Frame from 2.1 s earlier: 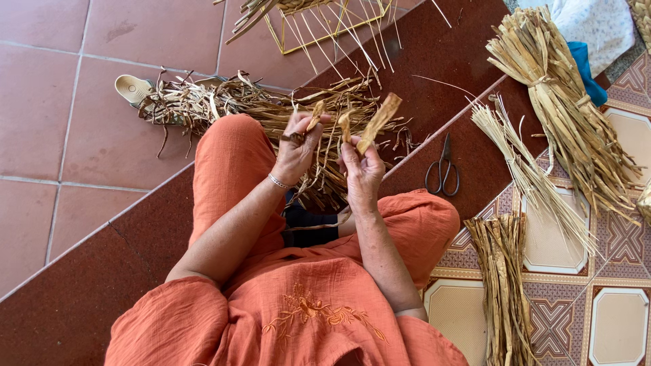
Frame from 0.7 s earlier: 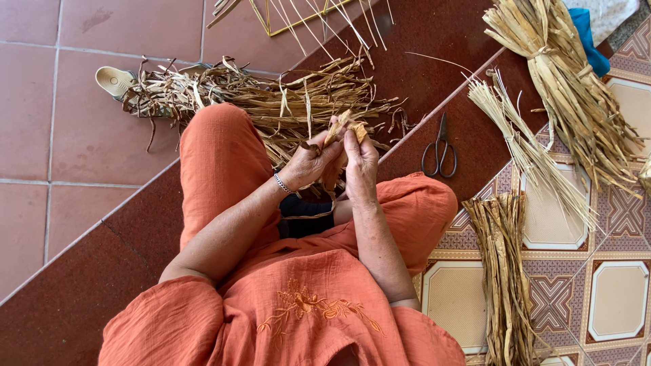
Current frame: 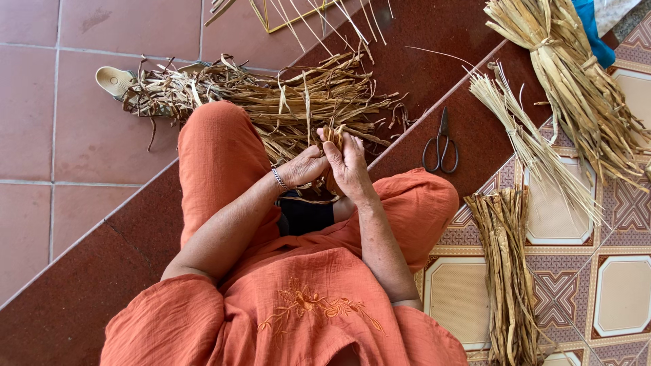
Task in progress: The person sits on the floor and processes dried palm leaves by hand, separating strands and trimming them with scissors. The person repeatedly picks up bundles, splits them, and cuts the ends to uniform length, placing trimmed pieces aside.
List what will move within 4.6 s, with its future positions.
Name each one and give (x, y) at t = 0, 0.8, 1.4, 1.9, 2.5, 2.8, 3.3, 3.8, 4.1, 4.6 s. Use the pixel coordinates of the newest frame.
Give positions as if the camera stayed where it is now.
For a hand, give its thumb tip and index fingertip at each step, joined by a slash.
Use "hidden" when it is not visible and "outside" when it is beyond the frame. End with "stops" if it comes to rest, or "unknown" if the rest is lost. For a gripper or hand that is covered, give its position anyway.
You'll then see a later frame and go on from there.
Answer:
handful of dried palm leaf strips: (332, 158) (401, 164) (392, 184) (369, 185) (331, 177) (316, 167) (332, 157) (342, 168) (352, 183) (330, 180)
left hand: (334, 156)/(336, 161) (352, 185)/(346, 187) (245, 175)/(255, 164) (301, 125)/(310, 119) (293, 88)/(307, 99) (259, 158)/(273, 170) (188, 149)/(198, 156) (175, 128)/(124, 82) (269, 118)/(260, 101) (289, 97)/(286, 94)
right hand: (327, 145)/(322, 133) (546, 106)/(518, 105) (473, 132)/(453, 134) (398, 130)/(395, 133) (349, 132)/(343, 133) (343, 126)/(335, 122) (377, 120)/(373, 113) (396, 130)/(387, 128) (387, 135)/(377, 139) (356, 136)/(344, 137)

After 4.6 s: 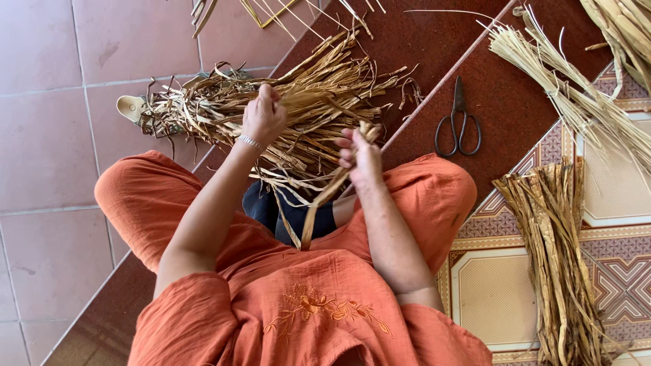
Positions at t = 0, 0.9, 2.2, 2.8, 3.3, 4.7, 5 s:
handful of dried palm leaf strips: (336, 179) (330, 159) (381, 179) (397, 198) (384, 182) (343, 146) (346, 152)
left hand: (280, 98)/(277, 95) (271, 198)/(273, 191) (251, 170)/(255, 146) (282, 153)/(280, 150) (295, 98)/(292, 100) (315, 159)/(317, 134) (311, 161)/(314, 149)
right hand: (357, 128)/(345, 130) (386, 109)/(378, 99) (450, 138)/(449, 134) (478, 146)/(472, 160) (439, 133)/(435, 131) (376, 111)/(364, 99) (387, 109)/(375, 99)

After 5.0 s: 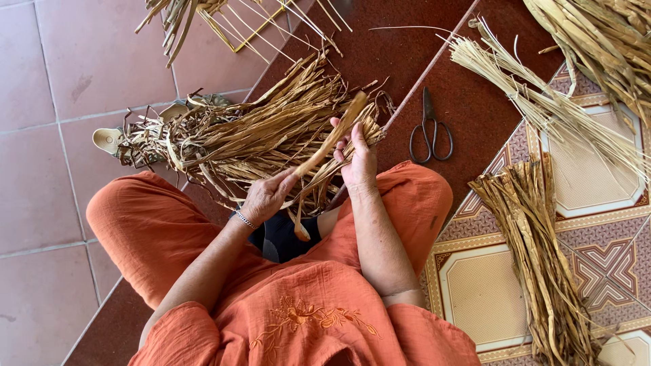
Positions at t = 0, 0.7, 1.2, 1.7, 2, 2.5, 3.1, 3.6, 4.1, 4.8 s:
handful of dried palm leaf strips: (325, 168) (396, 185) (400, 201) (384, 189) (377, 188) (341, 179) (316, 166) (316, 166) (313, 171) (322, 173)
left hand: (292, 179)/(294, 167) (250, 192)/(242, 188) (277, 152)/(276, 156) (293, 136)/(294, 132) (286, 138)/(283, 131) (280, 127)/(279, 125) (285, 156)/(287, 153) (284, 158)/(285, 155) (288, 154)/(287, 150) (269, 146)/(266, 147)
right hand: (360, 123)/(348, 115) (509, 140)/(488, 152) (479, 137)/(466, 154) (437, 126)/(422, 133) (426, 123)/(411, 128) (362, 121)/(355, 120) (338, 117)/(332, 115) (334, 117)/(331, 114) (315, 130)/(319, 128) (348, 118)/(344, 136)

